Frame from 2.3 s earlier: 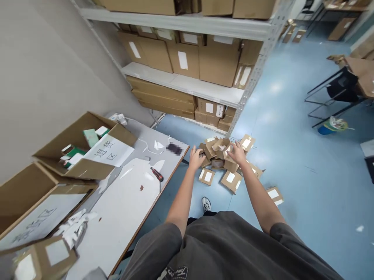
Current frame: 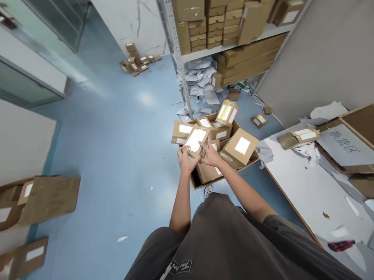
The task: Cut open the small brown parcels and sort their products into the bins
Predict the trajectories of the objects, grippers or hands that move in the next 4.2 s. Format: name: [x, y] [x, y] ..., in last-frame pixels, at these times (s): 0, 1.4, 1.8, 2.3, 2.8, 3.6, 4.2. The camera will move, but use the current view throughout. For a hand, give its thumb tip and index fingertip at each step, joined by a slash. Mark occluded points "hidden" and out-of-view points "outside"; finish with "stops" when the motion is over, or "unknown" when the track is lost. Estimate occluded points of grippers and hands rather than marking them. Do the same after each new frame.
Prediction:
small taped brown parcel with white label: [196, 141] [321, 190] [325, 186] [323, 180] [324, 181] [317, 177] [318, 179]
left hand: [198, 156]/[189, 146] [305, 195]/[314, 189] [309, 187]/[318, 185] [325, 176]/[326, 168] [310, 181]/[320, 176] [317, 175]/[320, 169] [302, 182]/[311, 177]
right hand: [200, 159]/[199, 142] [310, 203]/[321, 196] [314, 197]/[324, 192] [334, 184]/[335, 181] [312, 188]/[323, 185] [325, 182]/[330, 176] [305, 190]/[314, 185]

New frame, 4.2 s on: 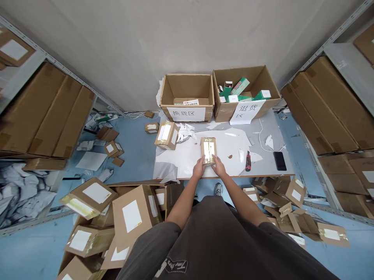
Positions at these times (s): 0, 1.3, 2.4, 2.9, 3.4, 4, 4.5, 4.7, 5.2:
small taped brown parcel with white label: [209, 151] [204, 151] [206, 159] [207, 157] [207, 159] [207, 160] [206, 157] stops
red and black utility knife: [248, 161] [248, 161] [248, 161] [248, 161] [232, 157] [210, 151] [206, 151] stops
left hand: [205, 166]/[205, 155] [200, 158]/[200, 150] [205, 162]/[203, 153] [208, 163]/[204, 154] [203, 169]/[201, 159] [207, 165]/[202, 150] [208, 161]/[200, 149] [209, 160]/[200, 149] unknown
right hand: [213, 165]/[212, 155] [210, 159]/[208, 151] [234, 156]/[236, 146] [252, 160]/[253, 157] unknown

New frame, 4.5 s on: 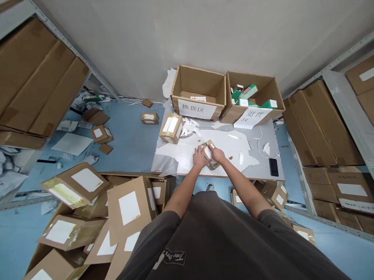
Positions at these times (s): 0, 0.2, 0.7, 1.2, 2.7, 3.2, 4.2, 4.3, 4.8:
red and black utility knife: [211, 149] [212, 149] [211, 149] [214, 155] [222, 168] [242, 164] [231, 161] stops
right hand: [213, 154]/[209, 145] [213, 154]/[209, 144] [212, 156]/[209, 146] [216, 163]/[214, 153] [225, 174]/[220, 167] [241, 169]/[241, 161] [231, 163]/[229, 161] [229, 163]/[227, 162] [227, 162]/[226, 163]

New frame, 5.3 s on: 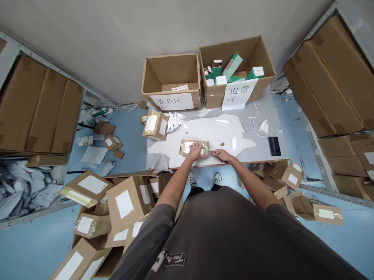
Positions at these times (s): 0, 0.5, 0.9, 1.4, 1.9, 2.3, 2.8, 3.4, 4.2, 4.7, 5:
red and black utility knife: [214, 154] [223, 156] [219, 155] [213, 153] [220, 150] [223, 148] [213, 150] [212, 151] [205, 145] stops
left hand: [203, 158]/[203, 150] [201, 151]/[203, 145] [201, 151]/[204, 144] [201, 151]/[204, 143] [202, 152]/[203, 143] [197, 160]/[203, 146] [193, 151]/[197, 142] [197, 154]/[191, 143] [197, 155]/[195, 147] stops
right hand: [212, 155]/[213, 157] [221, 153]/[222, 156] [220, 151]/[218, 152] [215, 156]/[214, 151] [223, 153]/[222, 148] [224, 146]/[224, 144] [217, 144]/[217, 147] [215, 145]/[216, 147] [205, 146]/[207, 146] [206, 146]/[205, 146] [205, 146]/[208, 148]

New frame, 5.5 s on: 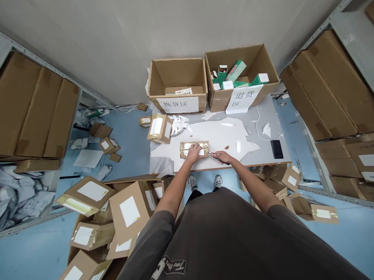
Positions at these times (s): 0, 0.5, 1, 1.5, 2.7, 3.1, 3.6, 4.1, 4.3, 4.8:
small taped brown parcel with white label: [194, 149] [194, 149] [194, 150] [194, 151] [196, 151] [197, 153] [195, 156] [193, 156] stops
red and black utility knife: [216, 156] [223, 150] [216, 152] [215, 150] [248, 148] [247, 151] stops
left hand: [204, 155]/[203, 149] [202, 151]/[204, 142] [203, 149]/[204, 142] [202, 150]/[204, 145] [201, 149]/[201, 145] [194, 148]/[193, 145] [186, 150]/[188, 148] [191, 167]/[188, 165] [191, 177]/[190, 162] [192, 173]/[189, 172]
right hand: [213, 156]/[215, 157] [222, 146]/[221, 148] [215, 153]/[215, 150] [214, 151]/[213, 148] [249, 145]/[247, 147] [223, 149]/[220, 147] [202, 158]/[203, 158] [199, 159]/[201, 151] [200, 155]/[200, 147] [195, 142]/[194, 140]

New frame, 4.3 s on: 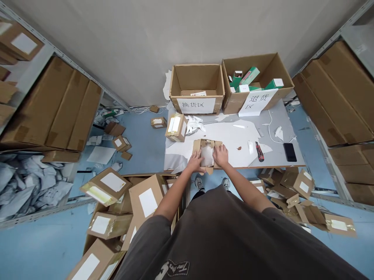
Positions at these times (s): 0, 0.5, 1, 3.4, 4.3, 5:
small taped brown parcel with white label: [207, 155] [205, 155] [193, 153] [198, 154] [178, 156] [184, 154]
white foam-wrapped product: [207, 155] [207, 155] [207, 155] [200, 151] [202, 145] [238, 143]
left hand: [205, 173]/[204, 159] [205, 170]/[203, 168] [199, 169]/[196, 166] [199, 168]/[196, 162] [183, 171]/[181, 165] [233, 150]/[231, 143]
right hand: [214, 152]/[215, 145] [210, 139]/[209, 138] [198, 138]/[197, 133] [197, 152]/[197, 151] [206, 146]/[205, 145] [242, 145]/[237, 140]

